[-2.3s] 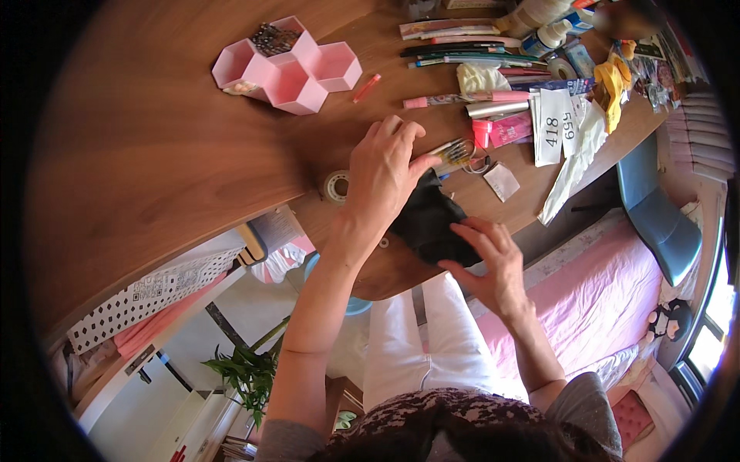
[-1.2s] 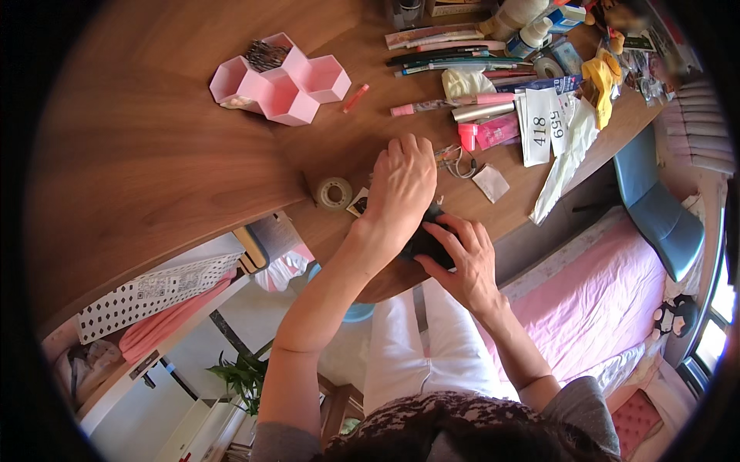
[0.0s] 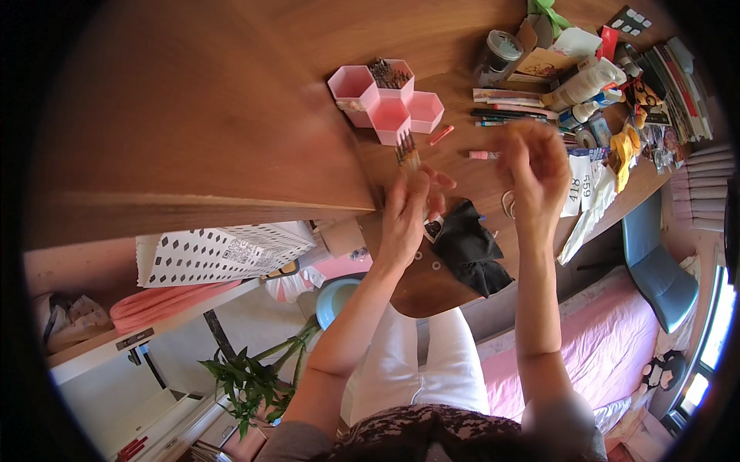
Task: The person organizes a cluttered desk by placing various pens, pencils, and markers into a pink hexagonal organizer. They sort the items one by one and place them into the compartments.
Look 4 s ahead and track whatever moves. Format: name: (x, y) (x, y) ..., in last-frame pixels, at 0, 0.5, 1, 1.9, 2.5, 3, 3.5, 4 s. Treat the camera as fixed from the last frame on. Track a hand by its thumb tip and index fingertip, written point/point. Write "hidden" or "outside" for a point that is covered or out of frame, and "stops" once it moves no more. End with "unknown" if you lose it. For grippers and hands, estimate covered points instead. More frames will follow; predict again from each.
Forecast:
bundle of thin pen refills: (409, 159) (411, 164) (402, 144) (399, 152) (407, 129) (397, 134) (396, 135) (391, 141)
left hand: (428, 175)/(442, 174) (423, 175)/(438, 167) (416, 145)/(433, 138) (412, 160)/(427, 155) (421, 135)/(438, 124) (414, 137)/(431, 131) (414, 139)/(424, 127) (412, 145)/(420, 130)
right hand: (505, 136)/(505, 124) (412, 62)/(408, 48) (439, 120)/(435, 110) (445, 28)/(444, 17) (436, 38)/(432, 28) (429, 106)/(424, 95) (431, 97)/(434, 95) (407, 57)/(408, 49)

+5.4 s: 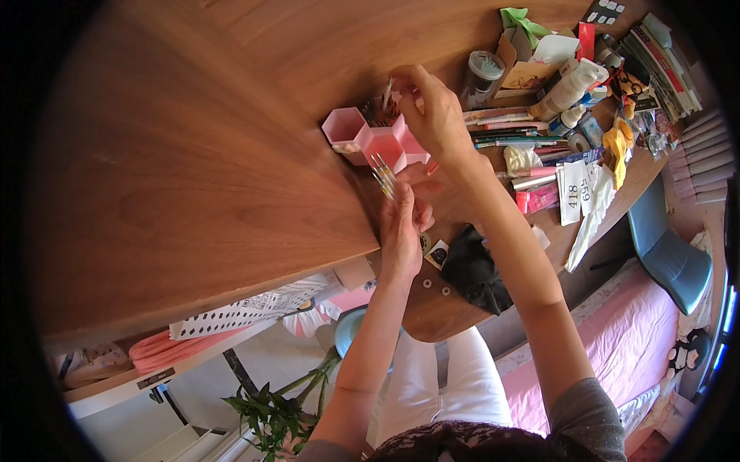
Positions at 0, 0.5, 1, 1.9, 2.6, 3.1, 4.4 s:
bundle of thin pen refills: (386, 180) (384, 178) (385, 180) (388, 178) (403, 181) (389, 187) (397, 193)
left hand: (401, 181)/(420, 166) (400, 181)/(417, 166) (402, 181)/(419, 165) (401, 181)/(422, 167) (421, 187)/(437, 190) (402, 183)/(426, 166) (410, 184)/(437, 176)
right hand: (403, 92)/(396, 73) (403, 72)/(402, 63) (400, 101)/(398, 92) (391, 77)/(388, 62) (416, 175)/(411, 173) (401, 73)/(402, 62) (388, 77)/(388, 69)

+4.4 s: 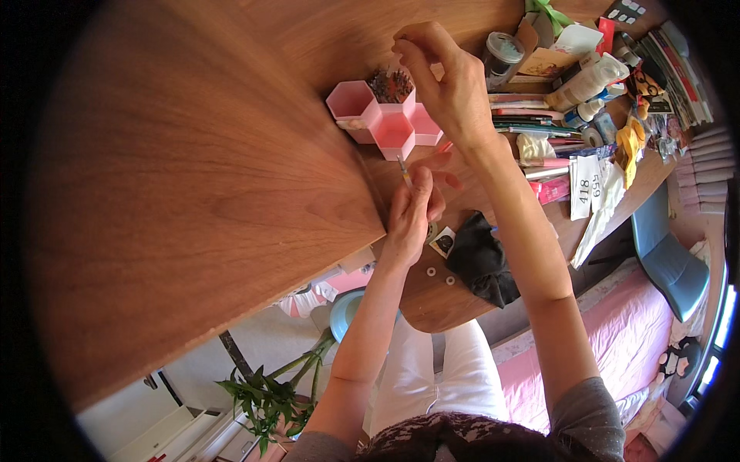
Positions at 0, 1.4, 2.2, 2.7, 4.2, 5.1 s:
left hand: (421, 166)/(449, 159) (441, 174)/(431, 145) (424, 169)/(386, 132) (427, 166)/(386, 131) (438, 239)/(434, 210) (453, 165)/(462, 147)
right hand: (404, 48)/(405, 40) (410, 60)/(409, 50) (388, 96)/(387, 64) (379, 88)/(372, 65) (448, 203)/(459, 155) (511, 245)/(513, 237)

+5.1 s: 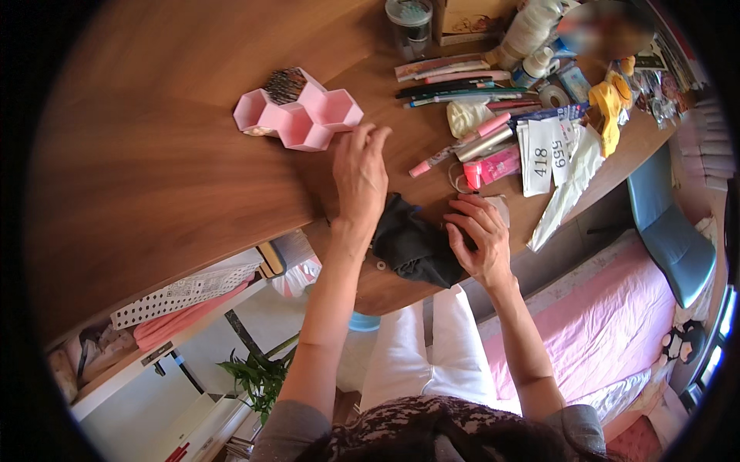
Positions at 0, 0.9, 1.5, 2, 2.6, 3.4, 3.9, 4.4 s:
small red lead tube: hidden (280, 78) (296, 77) (349, 78) (385, 116) (416, 154) stops
pen with ribbed pink grip: (449, 69) (449, 69) (449, 69) (449, 69) (449, 69) (459, 75) (427, 90) (430, 75)
long flat refill packet: (439, 64) (439, 64) (439, 64) (439, 64) (439, 64) (454, 68) (420, 77) (425, 76)
left hand: (379, 145)/(387, 126) (280, 82)/(277, 70) (284, 75)/(278, 69) (325, 81)/(326, 61) (408, 136)/(408, 128) (454, 88)/(440, 70) (411, 89)/(412, 69) (415, 88)/(410, 80)

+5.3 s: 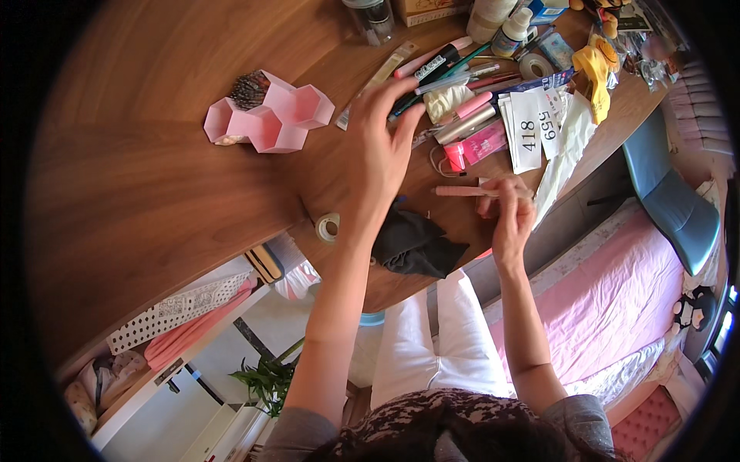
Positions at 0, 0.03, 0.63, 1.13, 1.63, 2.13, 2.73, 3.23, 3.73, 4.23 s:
pen with ribbed pink grip: (472, 191) (468, 190) (448, 193) stops
thick black marker: (429, 69) (426, 72) (430, 115) (529, 300) (572, 238) (537, 208) (558, 236) (526, 271) (485, 351) (383, 298)
black marker cap: hidden hidden hidden (479, 317) (493, 268) (495, 236) (490, 238) (485, 266) (443, 347) hidden
left hand: (421, 124)/(414, 100) (420, 113)/(412, 83) (414, 130)/(415, 114) (485, 330)/(468, 314) (494, 275)/(490, 260) (493, 243)/(488, 232) (499, 252)/(494, 230) (485, 283)/(492, 249) (453, 358)/(448, 330) (370, 287)/(363, 279)
right hand: (500, 185)/(484, 183) (491, 186)/(481, 183) (469, 193)/(514, 154) (522, 278)/(504, 304) (566, 220)/(563, 220) (520, 197)/(523, 195) (565, 228)/(556, 227) (546, 254)/(515, 268) (504, 326)/(471, 350) (463, 300)/(458, 279)

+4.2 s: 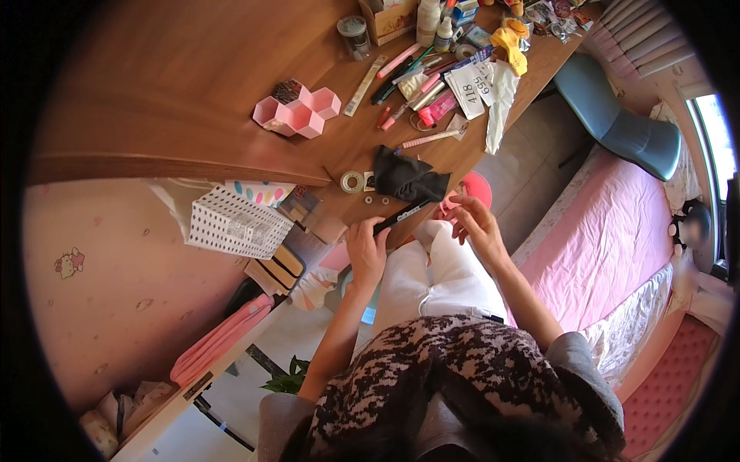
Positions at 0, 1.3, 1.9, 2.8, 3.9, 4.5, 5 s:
thick black marker: (401, 215) (396, 181) stops
pale pink highlighter: (398, 60) (402, 54) (467, 139) (490, 131) (486, 132) (485, 125) (494, 125)
left hand: (388, 229)/(381, 221) (389, 89)/(385, 75) (442, 150)/(441, 143) (461, 159)/(456, 148) (458, 165)/(451, 152) stops
right hand: (459, 210)/(452, 201) (461, 181)/(457, 173) (473, 147)/(462, 154) (475, 132)/(473, 130) (472, 134)/(471, 131) (487, 124)/(479, 124) (480, 130)/(475, 127)

